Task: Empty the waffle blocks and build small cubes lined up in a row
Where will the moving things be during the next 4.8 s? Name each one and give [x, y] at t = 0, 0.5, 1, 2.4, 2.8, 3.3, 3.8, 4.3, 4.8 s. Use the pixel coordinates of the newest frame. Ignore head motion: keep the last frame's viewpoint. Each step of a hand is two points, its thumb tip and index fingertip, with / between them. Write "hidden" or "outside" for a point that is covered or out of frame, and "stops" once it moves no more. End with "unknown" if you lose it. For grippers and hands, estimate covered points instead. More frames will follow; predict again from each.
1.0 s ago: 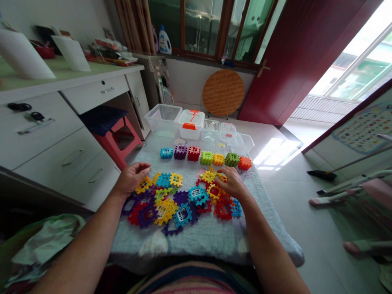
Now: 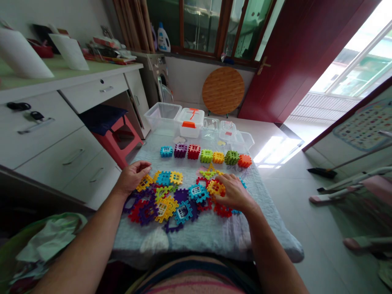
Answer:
yellow waffle block bunch: [215, 188] [216, 185] [219, 182] [219, 180] [218, 181] [223, 162] [219, 154] stops
right hand: [215, 196]/[215, 184] [216, 191]/[216, 180] [218, 187]/[220, 178] [216, 187]/[221, 178] [217, 185]/[222, 179] [221, 169]/[223, 160] [221, 159]/[219, 149] stops

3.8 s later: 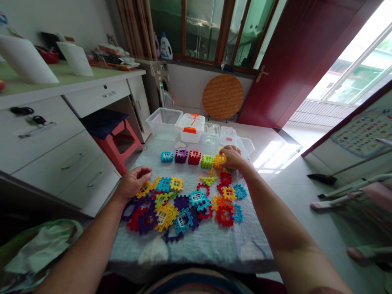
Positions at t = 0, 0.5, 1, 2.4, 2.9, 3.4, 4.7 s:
red waffle block bunch: [225, 177] [225, 177] [225, 177] [222, 180] [219, 177] [208, 188] [209, 187]
right hand: [221, 165]/[219, 155] [220, 166]/[218, 156] [219, 166]/[218, 155] [222, 183]/[222, 171] [221, 178]/[219, 174] [219, 183]/[219, 185] [223, 190]/[225, 189]

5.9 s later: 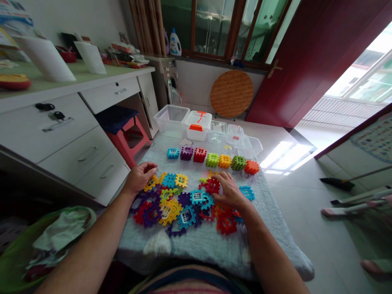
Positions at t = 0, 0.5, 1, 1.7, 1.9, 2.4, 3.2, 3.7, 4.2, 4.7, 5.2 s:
red waffle block bunch: [213, 185] [212, 186] [212, 186] [214, 175] [209, 155] [200, 150] stops
yellow waffle block: [151, 184] [151, 184] [151, 184] [151, 184] [151, 184] [151, 184] [151, 184] [151, 184] [151, 184] [153, 176] [161, 163]
left hand: [158, 170]/[157, 168] [158, 170]/[157, 167] [158, 169]/[157, 167] [158, 170]/[157, 168] [158, 169]/[157, 168] [158, 169]/[158, 168] [158, 169]/[158, 168] [158, 170]/[158, 168] [155, 171]/[156, 167] [158, 180]/[160, 169] [164, 165]/[167, 163]
right hand: [215, 194]/[211, 181] [214, 194]/[213, 182] [215, 194]/[212, 181] [215, 183]/[213, 173] [209, 162]/[208, 153] [202, 155]/[203, 148] [202, 155]/[202, 144] [219, 180]/[217, 175] stops

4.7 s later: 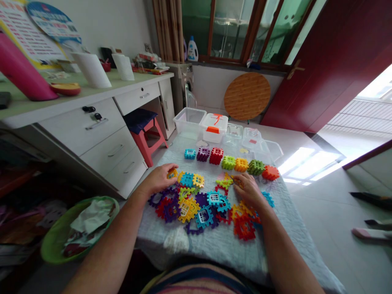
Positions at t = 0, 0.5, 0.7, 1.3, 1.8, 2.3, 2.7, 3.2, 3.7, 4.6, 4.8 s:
yellow waffle block: [173, 174] [180, 163] [182, 165] [182, 168] [182, 168] [182, 169] [183, 169] [203, 168] [209, 177] stops
yellow waffle block with window: [198, 180] [198, 180] [198, 180] [199, 179] [180, 160] [182, 166] [183, 167] [203, 167] [209, 175] stops
left hand: [177, 178]/[179, 168] [183, 165]/[185, 163] [185, 167]/[187, 162] [201, 188]/[203, 176] [185, 163]/[180, 157] [182, 172]/[181, 162] [183, 173]/[182, 160] [201, 173]/[204, 159] [207, 182]/[210, 169] [179, 166]/[177, 162] [178, 166]/[177, 162]
right hand: [236, 185]/[232, 180] [236, 185]/[232, 180] [236, 185]/[232, 179] [236, 185]/[232, 180] [236, 186]/[232, 180] [236, 185]/[233, 181] [236, 186]/[233, 181] [236, 186]/[232, 180] [236, 187]/[232, 180] [209, 184]/[206, 170] [208, 184]/[206, 174]

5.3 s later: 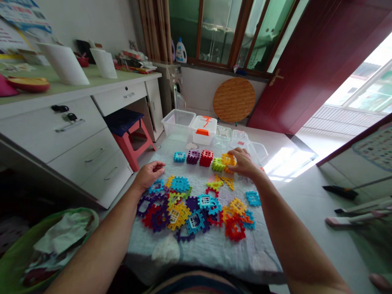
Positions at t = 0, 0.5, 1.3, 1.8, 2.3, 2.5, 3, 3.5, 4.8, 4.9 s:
purple waffle block: [159, 219] [159, 219] [159, 219] [159, 219] [159, 219] [158, 220] hidden hidden [176, 180] [173, 180]
left hand: [167, 170]/[165, 166] [166, 170]/[165, 166] [166, 170]/[165, 166] [166, 170]/[165, 166] [169, 173]/[167, 168] [168, 214]/[171, 180] [181, 227]/[183, 199] [183, 203]/[180, 177] [182, 186]/[183, 174] [180, 184]/[180, 173]
right hand: [228, 167]/[226, 156] [234, 167]/[232, 158] [226, 188]/[222, 183] stops

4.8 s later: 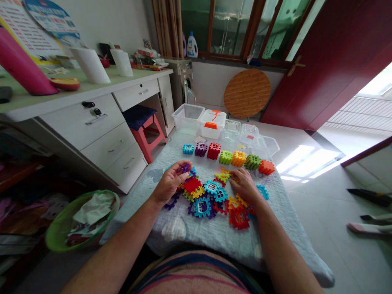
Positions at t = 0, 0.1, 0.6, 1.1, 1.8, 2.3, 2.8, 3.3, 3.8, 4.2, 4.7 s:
left hand: [189, 174]/[190, 163] [187, 172]/[188, 163] [182, 166]/[185, 162] [184, 186]/[197, 179] [192, 180]/[199, 175] [187, 164]/[191, 162] [179, 165]/[181, 162] [184, 177]/[183, 162] [189, 174]/[185, 163] [191, 172]/[187, 164] [190, 172]/[186, 167]

